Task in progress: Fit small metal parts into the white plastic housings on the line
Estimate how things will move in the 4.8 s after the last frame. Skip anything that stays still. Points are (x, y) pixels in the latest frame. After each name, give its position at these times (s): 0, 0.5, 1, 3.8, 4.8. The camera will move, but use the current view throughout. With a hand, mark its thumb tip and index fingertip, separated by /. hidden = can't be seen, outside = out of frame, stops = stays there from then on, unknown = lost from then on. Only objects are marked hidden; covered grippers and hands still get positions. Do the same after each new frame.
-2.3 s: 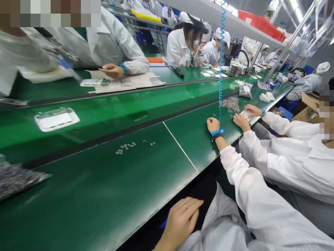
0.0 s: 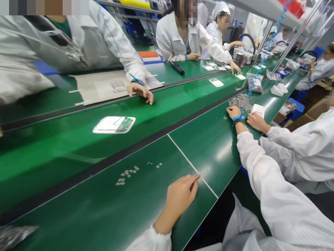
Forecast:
right hand: (248, 122)/(250, 125) (248, 113)/(248, 118) (227, 115)/(229, 113) (234, 110)/(234, 106) (230, 109)/(233, 105)

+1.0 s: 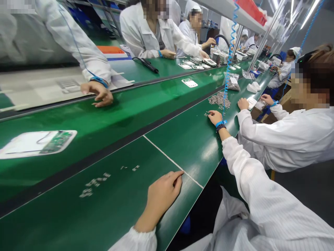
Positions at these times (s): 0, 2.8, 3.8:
right hand: (207, 113)/(209, 111) (213, 107)/(213, 104) (209, 107)/(212, 103)

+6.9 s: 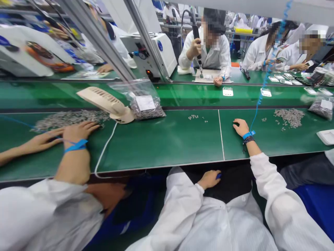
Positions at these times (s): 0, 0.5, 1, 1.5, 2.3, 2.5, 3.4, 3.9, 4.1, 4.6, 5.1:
left hand: (220, 175)/(222, 172) (229, 180)/(232, 173) (213, 151)/(213, 143) (233, 172)/(239, 166) (212, 131)/(215, 132) (212, 132)/(215, 133) (213, 132)/(215, 134) (213, 133)/(216, 134) (213, 132)/(215, 134) (221, 136)/(222, 131) (245, 191)/(248, 193)
right hand: (234, 124)/(233, 122) (232, 122)/(231, 120) (233, 120)/(231, 119) (236, 118)/(237, 114) (234, 123)/(234, 121) (243, 118)/(249, 113) (242, 127)/(247, 119) (226, 119)/(232, 110) (219, 135)/(217, 126) (248, 123)/(249, 118) (235, 164)/(236, 146)

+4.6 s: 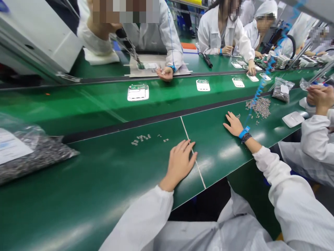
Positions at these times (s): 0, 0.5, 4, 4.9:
clear labeled zip bag of small metal parts: (23, 150) (23, 150) (23, 150) outside
left hand: (196, 153)/(196, 145) (237, 203)/(240, 202) unknown
right hand: (223, 124)/(223, 117) (221, 183)/(217, 158) (194, 117)/(194, 117) (196, 122)/(195, 123)

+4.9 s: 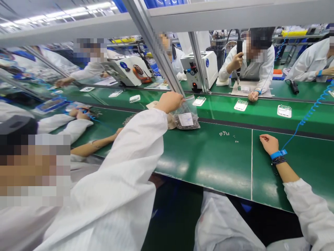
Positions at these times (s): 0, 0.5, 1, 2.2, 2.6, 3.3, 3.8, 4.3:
clear labeled zip bag of small metal parts: (186, 116) (194, 136) (212, 162) (219, 160) (221, 159) stops
left hand: (185, 101)/(180, 101) (195, 124)/(180, 123) (211, 144)/(203, 146) (226, 146)/(208, 152) (222, 145)/(221, 151) (226, 150)/(215, 155) stops
right hand: (261, 138)/(259, 137) (223, 133)/(220, 128) (218, 146)/(215, 146) (226, 143)/(223, 144) (228, 143)/(225, 141) (225, 147)/(224, 148) stops

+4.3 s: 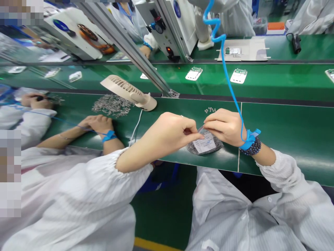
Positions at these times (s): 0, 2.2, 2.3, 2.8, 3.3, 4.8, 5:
clear labeled zip bag of small metal parts: (204, 142) (209, 138) (209, 144) (206, 146) (201, 145) (210, 150) (214, 152)
right hand: (204, 127)/(202, 128) (207, 118)/(210, 133) (209, 117)/(213, 133) (212, 129)/(213, 144) (211, 141)/(215, 157) (208, 151)/(213, 152) unknown

